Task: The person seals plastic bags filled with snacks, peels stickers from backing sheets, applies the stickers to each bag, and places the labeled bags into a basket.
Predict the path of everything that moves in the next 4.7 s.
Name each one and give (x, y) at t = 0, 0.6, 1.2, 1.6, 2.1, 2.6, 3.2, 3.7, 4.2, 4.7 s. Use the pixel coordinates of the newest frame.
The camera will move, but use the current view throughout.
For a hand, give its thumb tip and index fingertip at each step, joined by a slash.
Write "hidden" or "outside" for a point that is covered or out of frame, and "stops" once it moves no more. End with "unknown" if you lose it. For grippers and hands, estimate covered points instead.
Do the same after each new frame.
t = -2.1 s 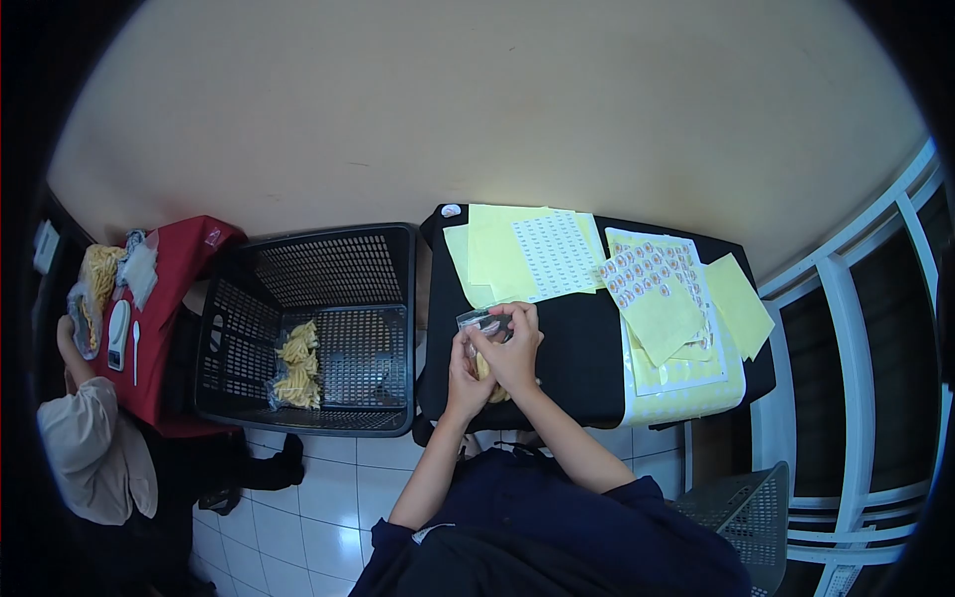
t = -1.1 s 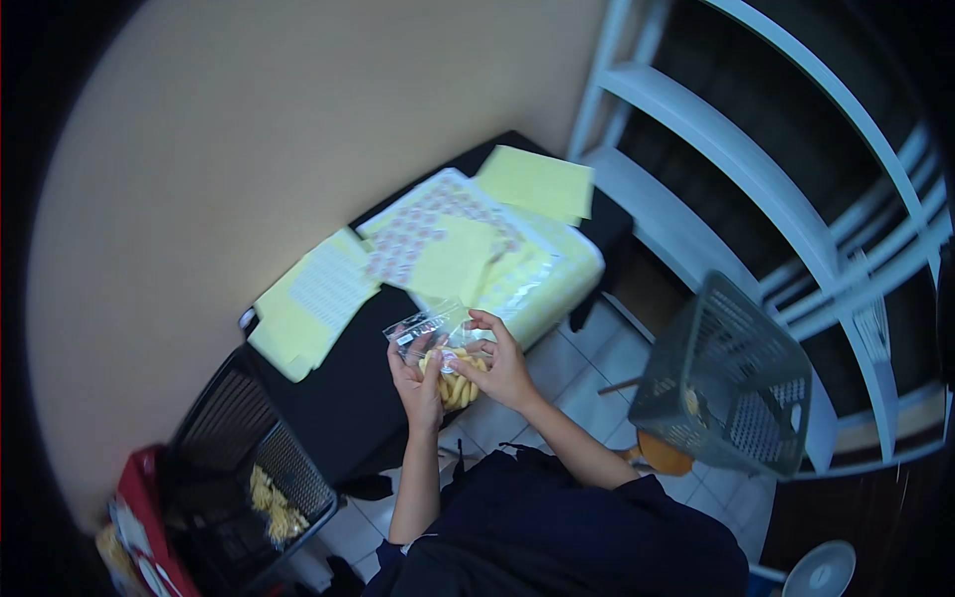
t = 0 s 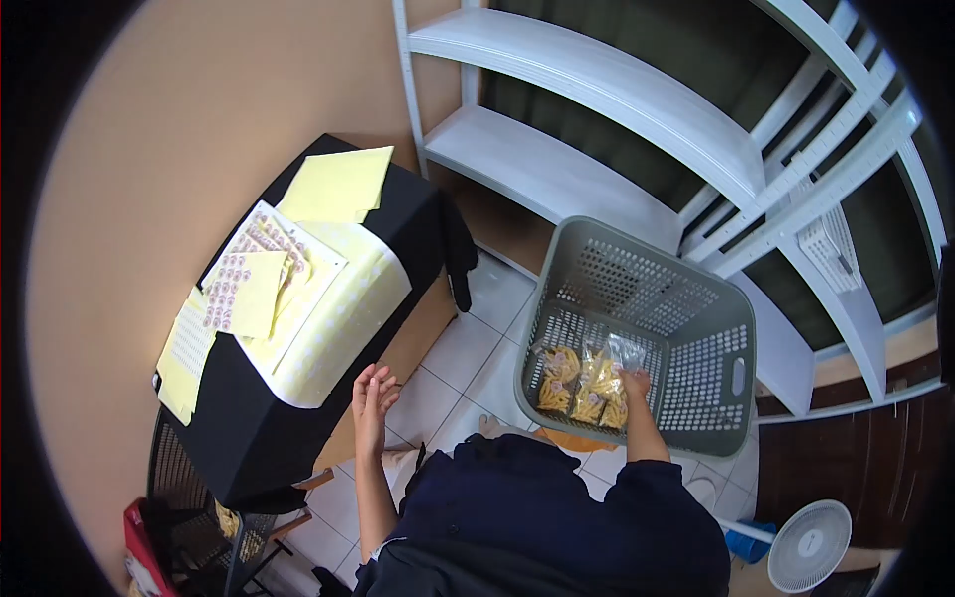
clear bag of yellow snack sticks: (606, 367) (523, 400) hidden hidden hidden hidden hidden hidden hidden hidden
clear bag of yellow snack sticks: (245, 545) (245, 545) (245, 545) (245, 545) (245, 545) (246, 542) (182, 531) (129, 432) (151, 392) (151, 406)
left hand: (372, 379)/(374, 366) (311, 451)/(310, 438) (210, 536)/(204, 541) (220, 546)/(221, 554) (250, 564)/(246, 571) (250, 553)/(252, 563) (185, 533)/(178, 528) (120, 447)/(107, 430) (137, 388)/(129, 386) (134, 398)/(127, 393)
right hand: (615, 370)/(630, 370) (424, 326)/(425, 306) (217, 479)/(207, 471) (214, 477)/(207, 471) (202, 478)/(197, 471) (202, 478)/(197, 472) (209, 477)/(202, 472) (123, 421)/(118, 404) (134, 379)/(131, 368) (130, 387)/(128, 379)

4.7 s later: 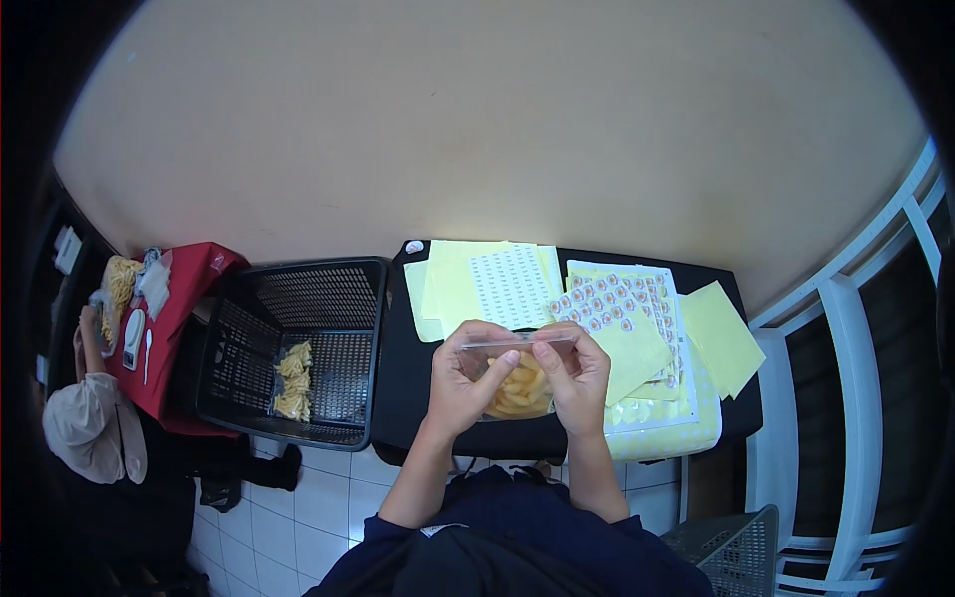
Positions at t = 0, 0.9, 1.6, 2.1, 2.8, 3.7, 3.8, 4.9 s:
clear bag of yellow snack sticks: (518, 382) (519, 426) (520, 427) (506, 418) (494, 409) (494, 379) (494, 377) (500, 375)
left hand: (512, 354)/(506, 334) (519, 400)/(515, 387) (519, 397)/(515, 390) (506, 385)/(500, 379) (490, 380)/(483, 378) (493, 354)/(436, 291) (490, 352)/(435, 291) (497, 357)/(446, 297)
right hand: (535, 350)/(539, 335) (530, 400)/(535, 387) (531, 397)/(534, 391) (515, 385)/(520, 379) (500, 379)/(504, 373) (510, 355)/(511, 350) stops

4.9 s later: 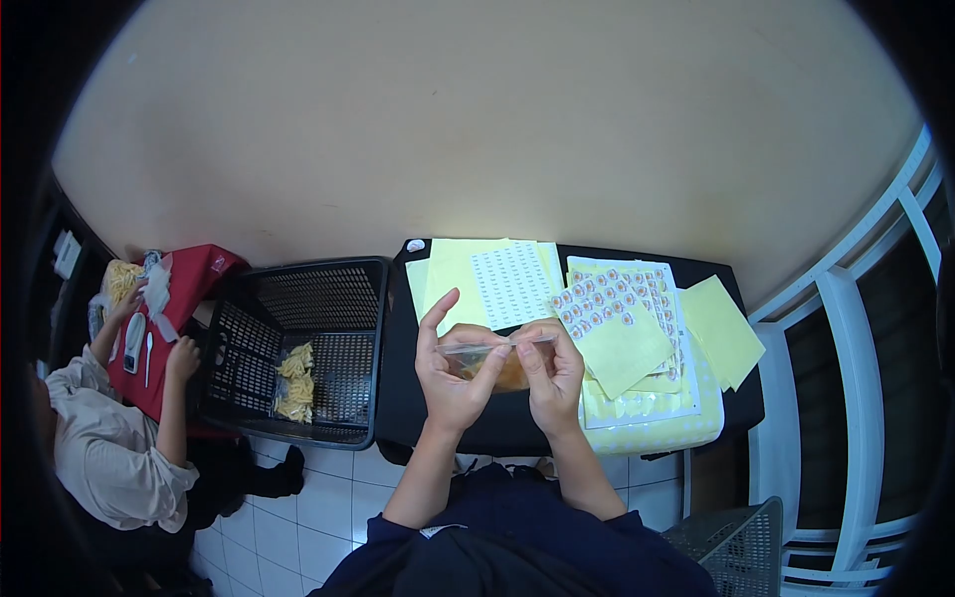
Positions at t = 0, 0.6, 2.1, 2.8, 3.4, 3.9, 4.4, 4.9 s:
clear bag of yellow snack sticks: (507, 367) (512, 369) (512, 366) (506, 367) (502, 373) (533, 374) (554, 382) (515, 424)
left hand: (504, 349)/(453, 291) (509, 349)/(459, 292) (512, 352)/(509, 345) (504, 348)/(499, 346) (501, 349)/(497, 345) (527, 351)/(525, 350) (538, 349)/(532, 335) (520, 354)/(529, 345)
right hand: (522, 346)/(521, 340) (547, 342)/(545, 337) (528, 349)/(530, 348) (526, 345)/(529, 343) (519, 347)/(521, 343) (549, 355)/(551, 345) (625, 362)/(625, 355) (630, 327)/(639, 316)

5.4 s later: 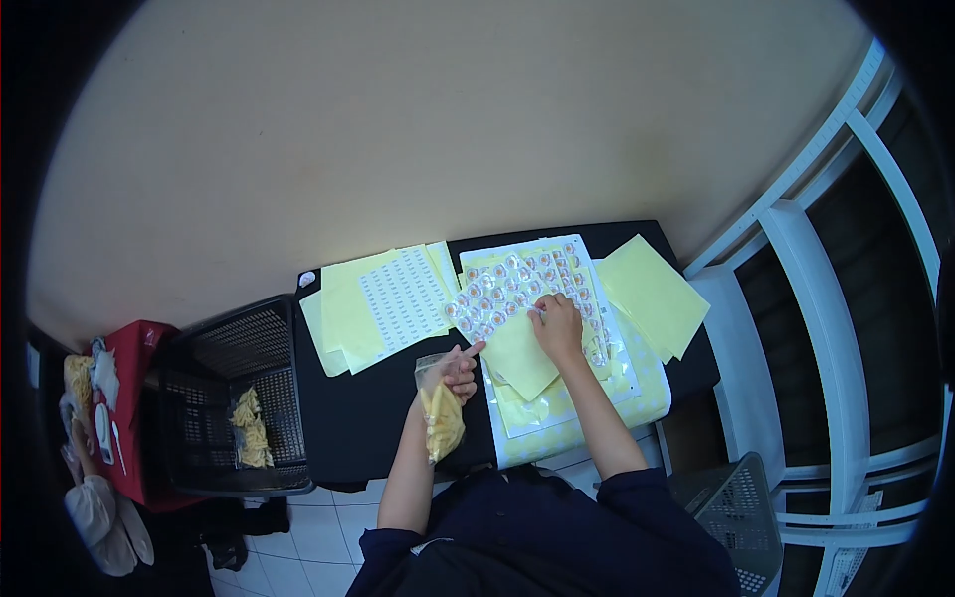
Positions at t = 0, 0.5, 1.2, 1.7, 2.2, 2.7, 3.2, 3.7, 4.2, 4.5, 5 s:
clear bag of yellow snack sticks: (440, 413) (434, 415) (441, 414) (451, 423) (501, 355) (500, 362) (492, 361) (490, 360) (490, 352) stops
round logo sticker: (539, 313) (532, 309) (534, 309) (536, 314) (507, 373) (516, 357) (497, 361) (492, 358) (492, 352) (489, 354) (481, 365)
left hand: (456, 344)/(484, 344) (450, 344)/(480, 342) (455, 345)/(486, 345) (462, 349)/(478, 340) (466, 337)/(476, 317) (500, 375)/(490, 330) (503, 377)/(487, 329) (503, 375)/(488, 328) (489, 361)/(482, 326) (486, 363)/(474, 324) (490, 372)/(473, 327)
right hand: (535, 314)/(541, 308) (539, 310)/(540, 309) (537, 316)/(540, 317) (537, 316)/(553, 288) (506, 374)/(568, 323) (534, 352)/(539, 347) (515, 354)/(519, 349) (509, 354)/(514, 348) (497, 361)/(506, 337) (501, 367)/(517, 345) (503, 358)/(530, 320)

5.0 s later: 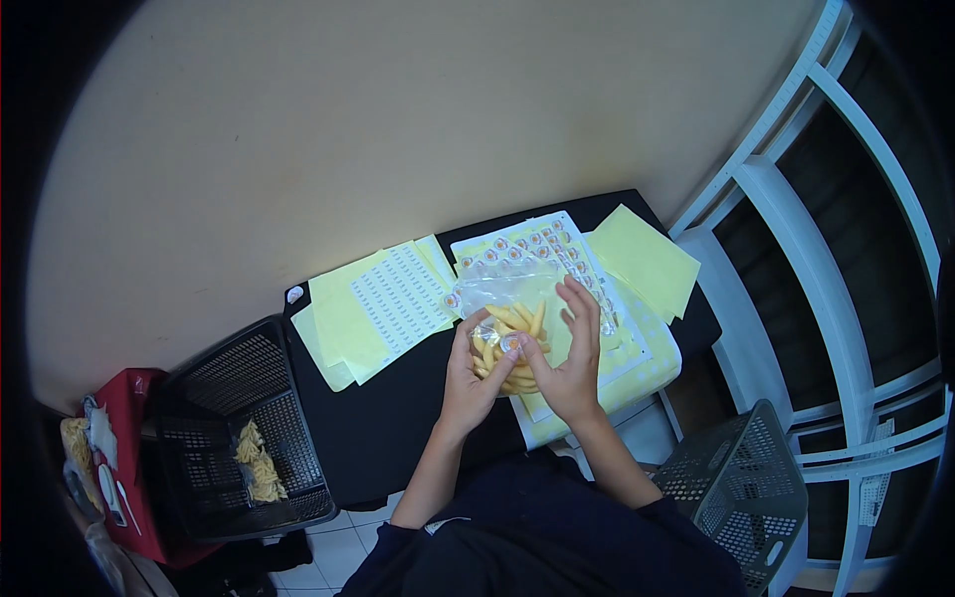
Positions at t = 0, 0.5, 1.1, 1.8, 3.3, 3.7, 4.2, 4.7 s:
clear bag of yellow snack sticks: (509, 334) (503, 347) (328, 337) (308, 343) (316, 340) (339, 335) (447, 331) (470, 333)
round logo sticker: (512, 345) (503, 356) (327, 345) (301, 350) (309, 344) (344, 335) hidden hidden
small white label sticker: hidden hidden hidden hidden hidden (405, 329) (421, 308) (447, 308)
left hand: (514, 353)/(489, 310) (502, 358)/(495, 327) (311, 342)/(316, 330) (289, 354)/(304, 332) (299, 346)/(312, 330) (325, 340)/(324, 328) (451, 344)/(431, 307) (480, 356)/(450, 304)
right hand: (529, 335)/(553, 292) (507, 333)/(556, 271) (409, 367)/(408, 327) (390, 364)/(389, 352) (386, 372)/(390, 364) (404, 335)/(406, 332) (430, 310)/(434, 304) (452, 323)/(463, 313)

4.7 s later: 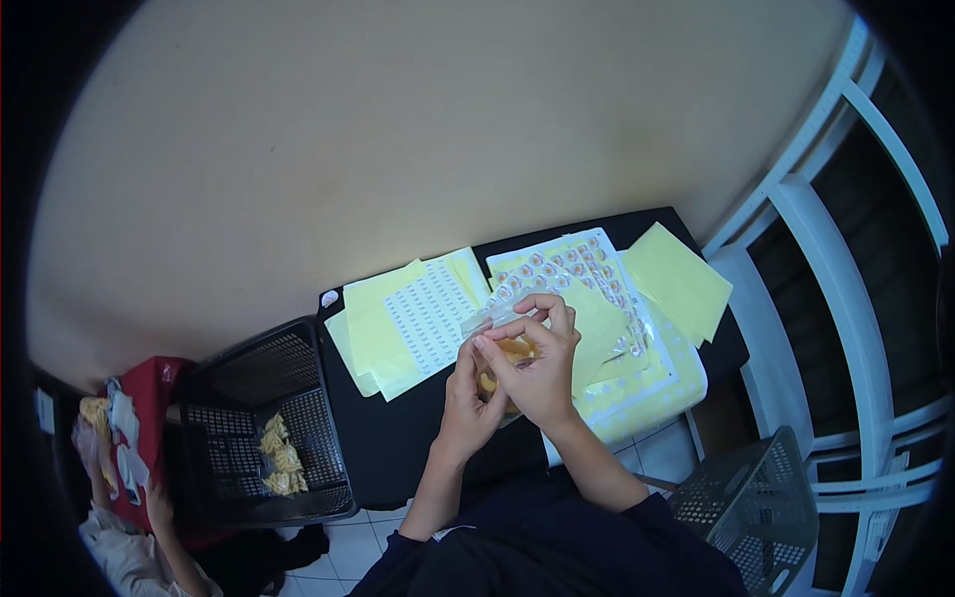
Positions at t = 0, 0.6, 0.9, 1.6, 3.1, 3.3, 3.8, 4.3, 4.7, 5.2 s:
clear bag of yellow snack sticks: (501, 355) (634, 402) (713, 447) (748, 543) hidden hidden hidden hidden hidden hidden
round logo sticker: hidden hidden (709, 460) (747, 548) hidden hidden hidden hidden hidden hidden
small white label sticker: (480, 330) (619, 370) (700, 414) (753, 519) hidden hidden hidden hidden hidden hidden
left hand: (509, 377)/(484, 325) (620, 424)/(618, 367) (704, 454)/(706, 405) (751, 541)/(754, 521) (606, 569)/(592, 548) (533, 589)/(516, 569) (377, 575)/(359, 559) (278, 489)/(277, 479) (231, 465)/(223, 458) (232, 519)/(222, 516)
right hand: (484, 346)/(496, 336) (621, 386)/(662, 366) (719, 461)/(749, 430) (736, 568)/(752, 552) (675, 531)/(675, 522) (575, 556)/(572, 545) (402, 520)/(393, 503) (394, 499)/(388, 479) (275, 456)/(271, 442) (298, 454)/(311, 444)

